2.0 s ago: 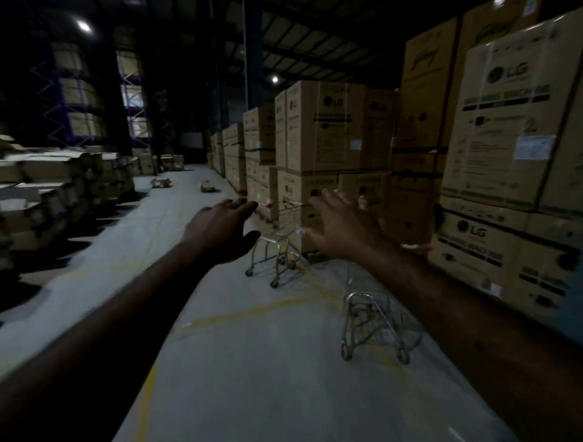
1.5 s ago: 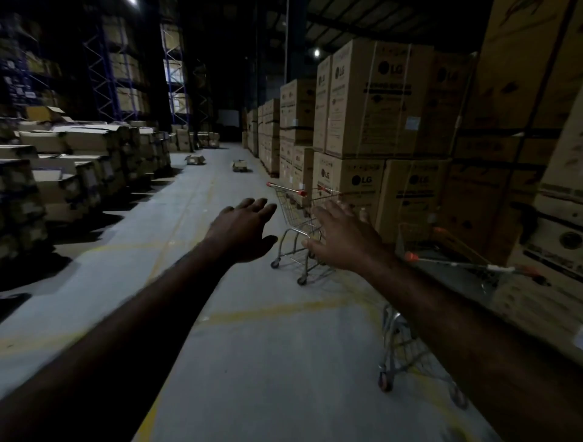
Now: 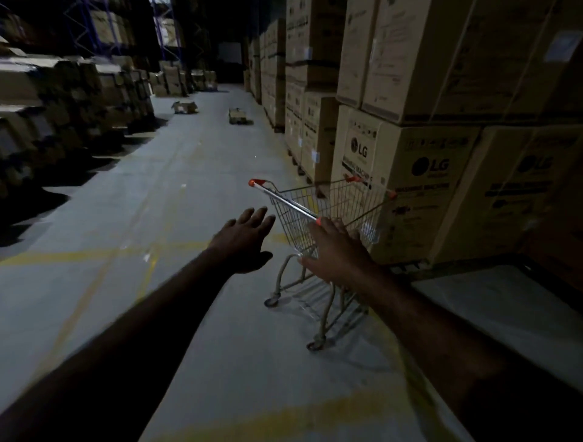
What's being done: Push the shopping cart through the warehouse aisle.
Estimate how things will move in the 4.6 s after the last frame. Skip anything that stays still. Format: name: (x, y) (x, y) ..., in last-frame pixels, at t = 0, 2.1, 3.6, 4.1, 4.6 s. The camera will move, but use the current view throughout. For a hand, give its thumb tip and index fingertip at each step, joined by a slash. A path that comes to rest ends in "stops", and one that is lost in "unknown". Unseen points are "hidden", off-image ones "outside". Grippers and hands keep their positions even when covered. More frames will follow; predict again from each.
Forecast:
wire shopping cart with red corners: (330, 214) (291, 199) (107, 306) outside outside
left hand: (272, 252)/(273, 210) (264, 230)/(269, 216) (138, 393)/(93, 368) outside outside
right hand: (298, 255)/(310, 220) (298, 240)/(295, 223) (163, 377)/(131, 340) outside outside

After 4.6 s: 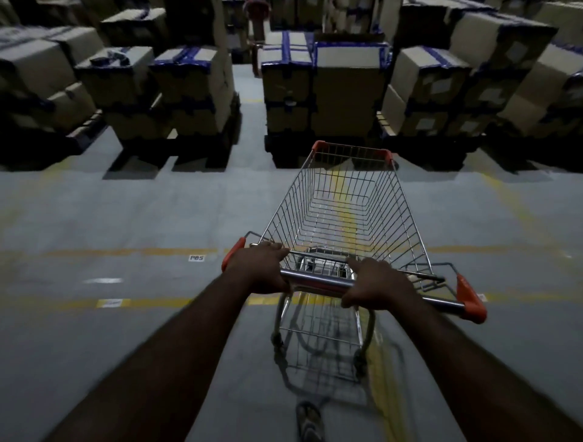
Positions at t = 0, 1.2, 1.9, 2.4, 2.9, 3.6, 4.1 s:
wire shopping cart with red corners: (342, 219) (184, 168) (93, 160) (25, 158) outside outside outside
left hand: (297, 285)/(291, 242) (156, 190)/(140, 177) (54, 173)/(38, 166) outside outside outside outside
right hand: (337, 308)/(344, 259) (191, 187)/(185, 164) (94, 169)/(85, 150) (40, 152)/(23, 136) outside outside outside

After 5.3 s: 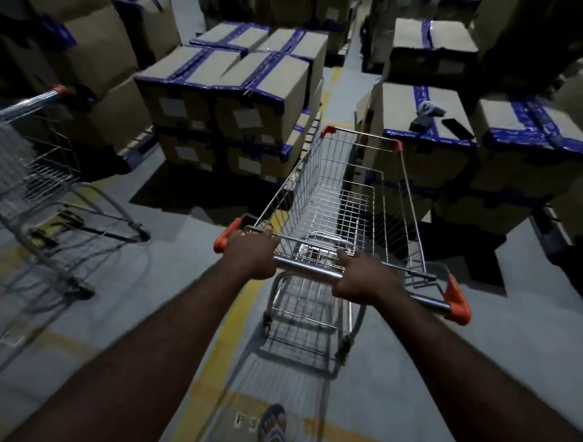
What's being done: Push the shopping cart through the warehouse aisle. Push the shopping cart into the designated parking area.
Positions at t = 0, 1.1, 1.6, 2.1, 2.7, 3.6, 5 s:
wire shopping cart with red corners: (339, 214) (327, 209) stops
left hand: (271, 263)/(280, 232) (181, 344)/(148, 280) outside outside outside outside outside
right hand: (336, 290)/(338, 248) (206, 343)/(199, 268) outside outside outside outside outside

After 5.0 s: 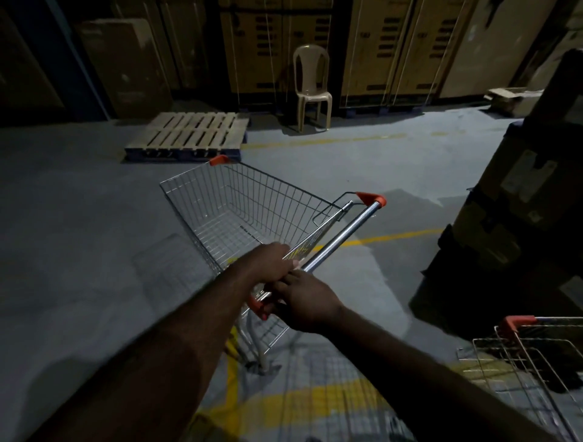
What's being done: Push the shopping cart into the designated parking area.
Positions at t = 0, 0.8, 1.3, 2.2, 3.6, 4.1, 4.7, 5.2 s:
wire shopping cart missing one red corner: (255, 232) (201, 260) (159, 283) outside hidden hidden hidden hidden
left hand: (295, 261)/(287, 253) (158, 375)/(178, 314) (119, 397)/(142, 329) outside unknown
right hand: (271, 309)/(272, 298) (214, 340)/(229, 294) (189, 376)/(219, 331) outside unknown

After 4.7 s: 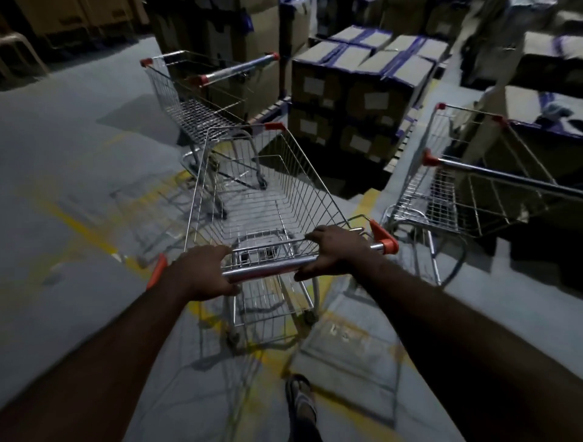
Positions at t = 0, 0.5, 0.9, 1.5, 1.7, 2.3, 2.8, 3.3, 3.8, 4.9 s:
wire shopping cart missing one red corner: (258, 205) (298, 311) outside outside hidden outside outside outside outside outside
left hand: (244, 292)/(233, 248) (271, 403)/(267, 328) outside/(331, 416) outside outside outside outside outside outside outside
right hand: (292, 278)/(306, 236) (340, 400)/(360, 326) outside/(447, 439) outside outside outside outside outside outside outside

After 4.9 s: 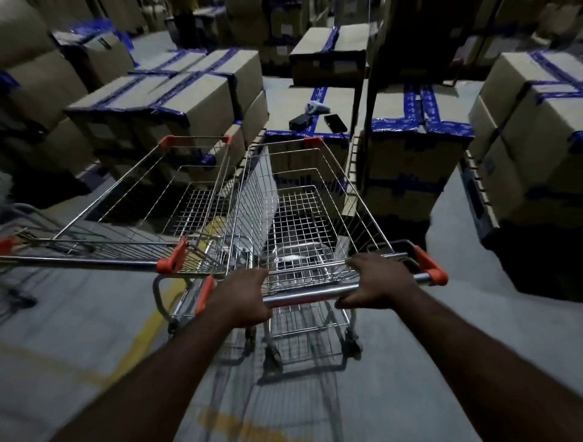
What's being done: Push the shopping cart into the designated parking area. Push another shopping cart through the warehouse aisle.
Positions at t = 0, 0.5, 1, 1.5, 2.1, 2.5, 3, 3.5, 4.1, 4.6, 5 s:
wire shopping cart missing one red corner: (296, 223) (292, 225) (287, 246) (297, 283) (168, 363) hidden hidden hidden hidden hidden hidden
left hand: (270, 311)/(267, 270) (238, 313)/(246, 266) (219, 315)/(230, 286) (177, 355)/(175, 307) outside unknown
right hand: (333, 303)/(344, 256) (301, 314)/(325, 276) (285, 319)/(316, 282) (234, 334)/(246, 288) outside unknown

